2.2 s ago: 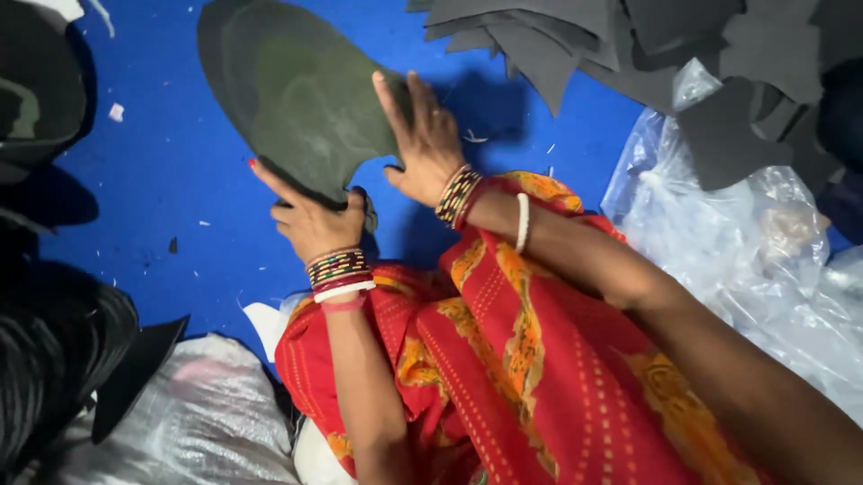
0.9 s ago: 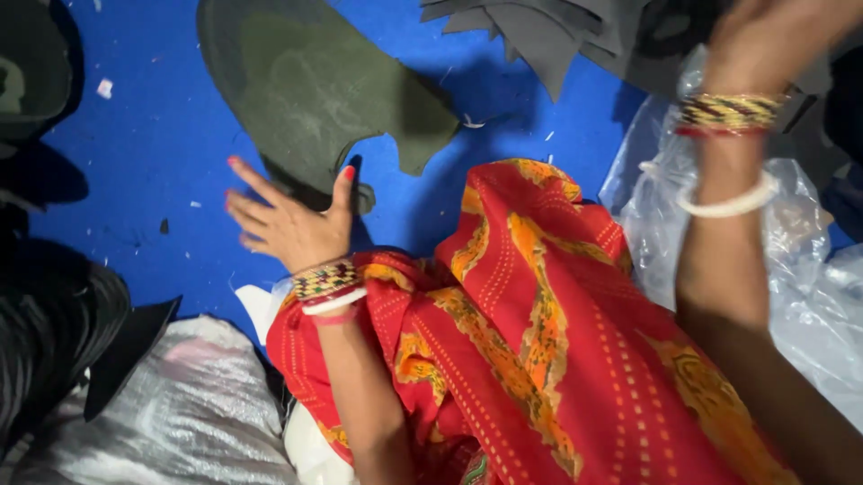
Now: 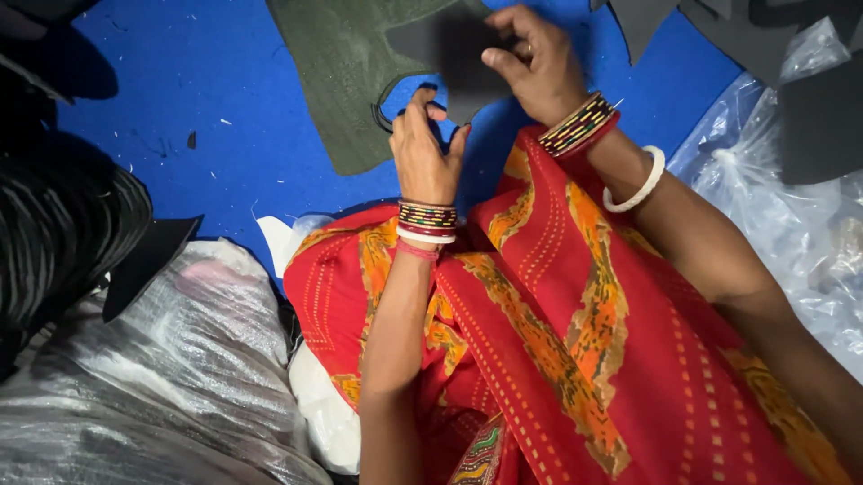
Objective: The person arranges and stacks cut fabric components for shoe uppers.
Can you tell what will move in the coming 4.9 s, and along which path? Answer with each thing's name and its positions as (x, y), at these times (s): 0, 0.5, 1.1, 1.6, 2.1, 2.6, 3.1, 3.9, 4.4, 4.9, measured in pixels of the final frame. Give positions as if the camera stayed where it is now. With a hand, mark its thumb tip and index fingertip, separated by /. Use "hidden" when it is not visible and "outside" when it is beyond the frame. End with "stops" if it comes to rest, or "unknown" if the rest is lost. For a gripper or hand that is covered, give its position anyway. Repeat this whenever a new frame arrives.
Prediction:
small grey fabric side piece: (456, 57) (464, 66) (472, 59) (473, 55) (484, 64) stops
small grey fabric side piece: hidden hidden hidden hidden hidden hidden (341, 135) (350, 143) (360, 160) (370, 177)
left hand: (466, 130)/(431, 89) (484, 129)/(467, 110) (482, 126)/(469, 111) (489, 128)/(474, 95) (512, 106)/(452, 45) (406, 107)/(387, 66) (312, 153)/(309, 143) (325, 147)/(317, 143) (389, 103)/(331, 51) (374, 94)/(308, 33)
right hand: (488, 54)/(493, 25) (495, 57)/(498, 32) (503, 50)/(513, 28) (497, 75)/(503, 24) (569, 121)/(580, 75) (766, 105)/(771, 99) (382, 143)/(372, 127) (392, 144)/(387, 128) (394, 132)/(399, 123) unknown

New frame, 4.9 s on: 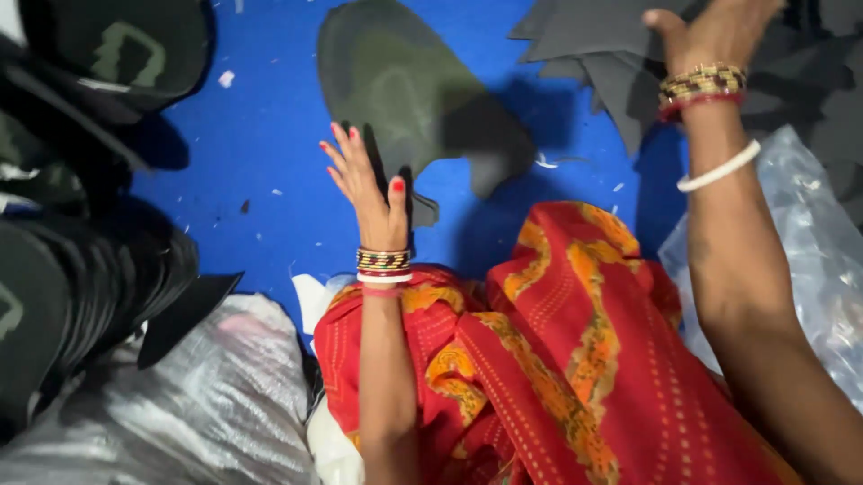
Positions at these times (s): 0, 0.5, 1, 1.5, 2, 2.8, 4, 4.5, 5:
large rounded grey fabric piece: hidden (447, 131) (412, 122) (404, 115) (399, 115) (408, 130) (378, 102) stops
left hand: (408, 174)/(356, 127) (398, 189)/(391, 153) (354, 168)/(336, 148) (345, 155)/(328, 138) (341, 155)/(326, 139) (346, 163)/(333, 153) (393, 154)/(351, 120) (399, 160)/(341, 124) (398, 147)/(344, 122)

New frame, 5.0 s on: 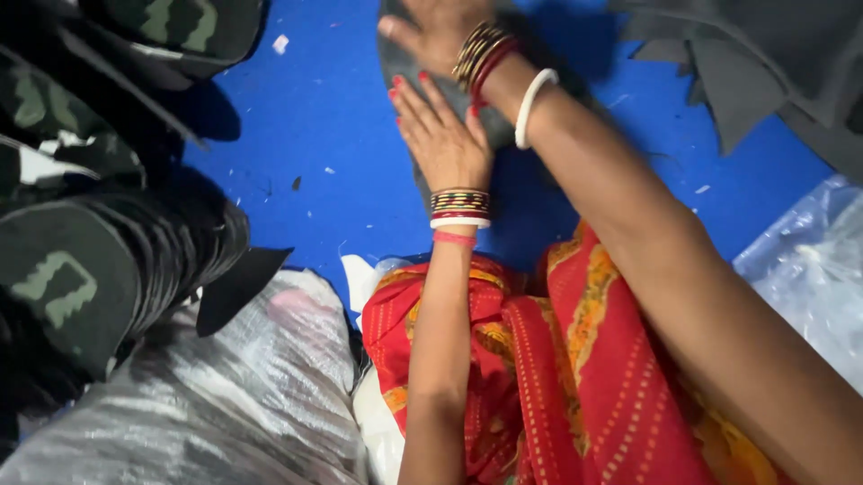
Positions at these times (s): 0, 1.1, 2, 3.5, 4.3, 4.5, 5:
left hand: (471, 107)/(418, 76) (491, 162)/(453, 110) (462, 160)/(411, 137) (422, 180)/(396, 155) (402, 180)/(387, 160) (403, 179)/(388, 158) (390, 196)/(385, 183)
right hand: (392, 30)/(405, 5) (464, 158)/(472, 95) (555, 105)/(575, 59) (850, 173)/outside (806, 140)/(843, 106) (743, 130)/(766, 93) outside

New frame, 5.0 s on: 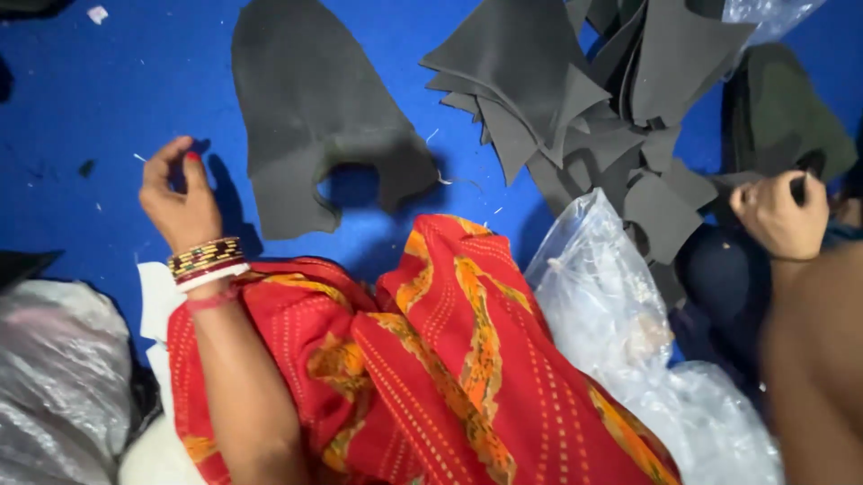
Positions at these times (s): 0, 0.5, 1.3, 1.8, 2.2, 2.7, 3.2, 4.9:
stack of green shoe uppers: (330, 145) (330, 145) (330, 145) (330, 145) (316, 149) (329, 154) (336, 142) (291, 167)
small grey fabric side piece: (402, 162) (402, 162) (402, 162) (402, 162) (403, 173) (404, 185) (408, 158) (366, 171)
small grey fabric side piece: (287, 199) (287, 199) (287, 199) (287, 199) (307, 212) (330, 227) (313, 211) (257, 233)
large rounded grey fabric piece: (303, 78) (303, 78) (303, 78) (303, 78) (291, 85) (282, 95) (261, 77) outside
bundle of green uppers with grey side patches: (793, 121) (793, 121) (793, 121) (793, 121) hidden hidden hidden (831, 139)
left hand: (189, 156)/(183, 141) (165, 162)/(169, 147) (149, 137)/(152, 129) (183, 190)/(176, 178) (327, 200)/(217, 140) (321, 191)/(205, 169) (243, 146)/(230, 127) (195, 171)/(190, 160)
right hand: (783, 186)/(786, 193) (831, 208)/(850, 199) outside (595, 146)/(590, 119) (351, 189)/(392, 99) (365, 170)/(390, 81) (345, 50)/(357, 62) (838, 199)/(785, 190)

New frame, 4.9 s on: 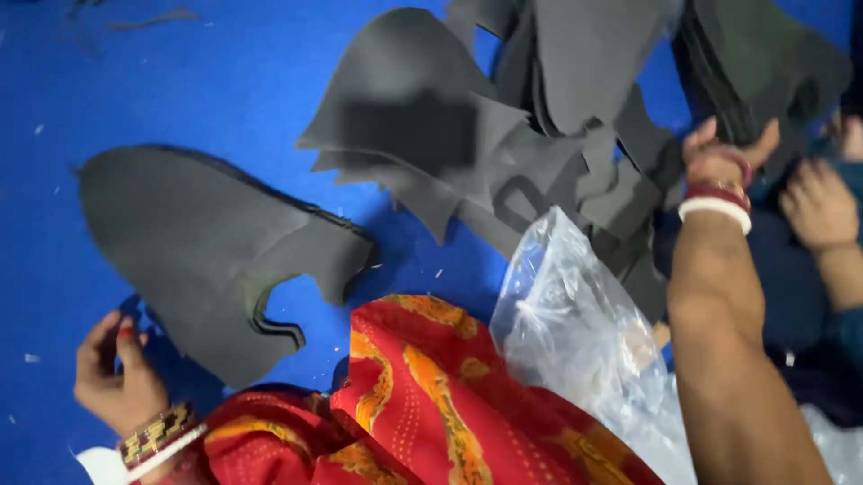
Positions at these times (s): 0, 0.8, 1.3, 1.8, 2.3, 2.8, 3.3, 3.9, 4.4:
bundle of green uppers with grey side patches: (755, 61) (502, 182) (116, 367) (177, 393) outside outside outside stops
green upper with grey side patches: hidden hidden hidden hidden hidden hidden hidden (26, 464) (166, 316)
left hand: (119, 328)/(112, 319) (209, 339)/(206, 324) outside/(111, 473) outside outside outside outside outside (60, 407)/outside

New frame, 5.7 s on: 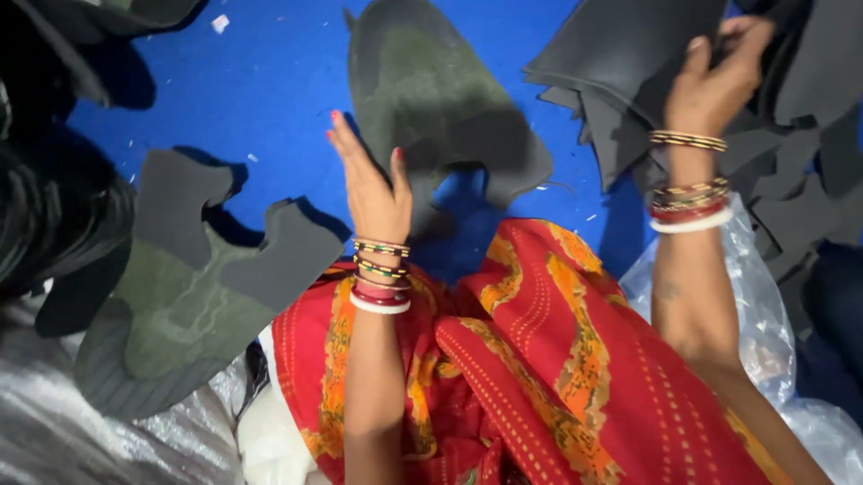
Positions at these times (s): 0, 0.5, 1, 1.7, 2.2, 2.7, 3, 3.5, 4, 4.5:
large rounded grey fabric piece: (634, 40) (441, 109) (439, 96) (443, 99) (449, 110) (416, 86) stops
left hand: (395, 151)/(332, 116) (364, 148)/(374, 117) (380, 143)/(362, 121) (376, 136)/(367, 124) (382, 142)/(372, 137) (409, 148)/(397, 122) (405, 153)/(376, 111) (436, 167)/(413, 120) (443, 178)/(420, 137) (437, 178)/(405, 130)
right hand: (691, 50)/(731, 22) (496, 82)/(503, 52) (480, 68)/(485, 39) (499, 77)/(504, 62) (509, 84)/(513, 69) (420, 154)/(420, 107) (419, 161)/(434, 108) (440, 155)/(447, 101) (381, 126)/(353, 84) (387, 135)/(383, 77)

